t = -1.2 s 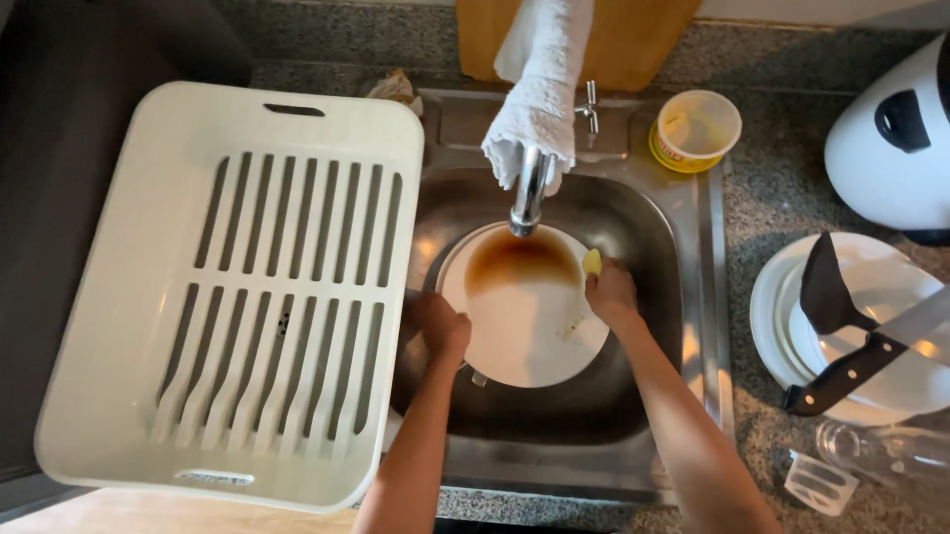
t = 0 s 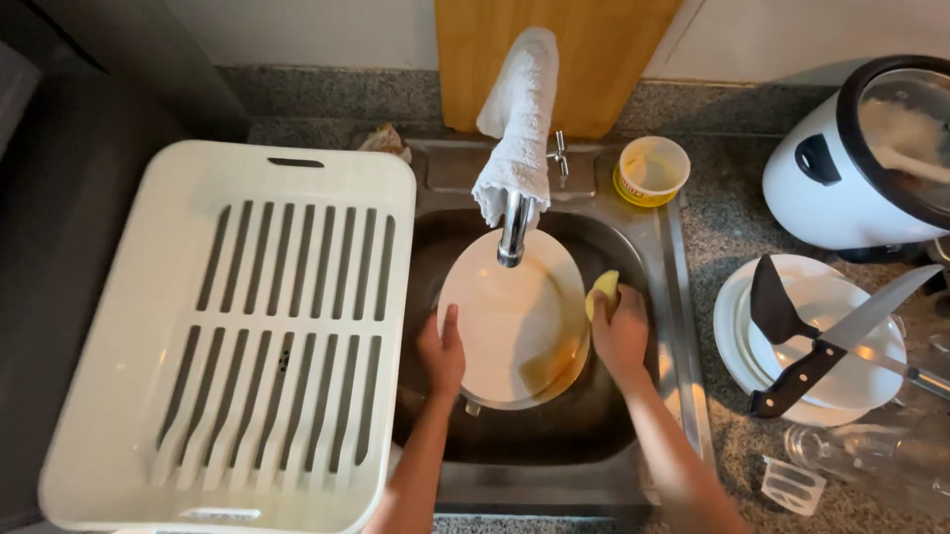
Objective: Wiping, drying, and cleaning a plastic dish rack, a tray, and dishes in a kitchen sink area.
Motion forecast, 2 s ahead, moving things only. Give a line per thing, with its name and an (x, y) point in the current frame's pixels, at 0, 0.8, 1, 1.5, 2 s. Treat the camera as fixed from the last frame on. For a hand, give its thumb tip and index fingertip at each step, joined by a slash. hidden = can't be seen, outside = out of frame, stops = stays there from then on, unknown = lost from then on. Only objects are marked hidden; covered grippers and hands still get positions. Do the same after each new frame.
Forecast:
large white plate: (514, 319) (542, 344) (550, 348) (550, 339) (548, 330)
yellow sponge: (601, 294) (555, 227) (578, 233) (564, 272) (543, 255)
left hand: (455, 310)/(454, 309) (483, 328)/(485, 350) (488, 324)/(489, 353) (481, 321)/(490, 335) (475, 316)/(484, 322)
right hand: (598, 295)/(616, 288) (541, 229)/(547, 228) (558, 219)/(562, 223) (513, 291)/(547, 252) (514, 283)/(531, 258)

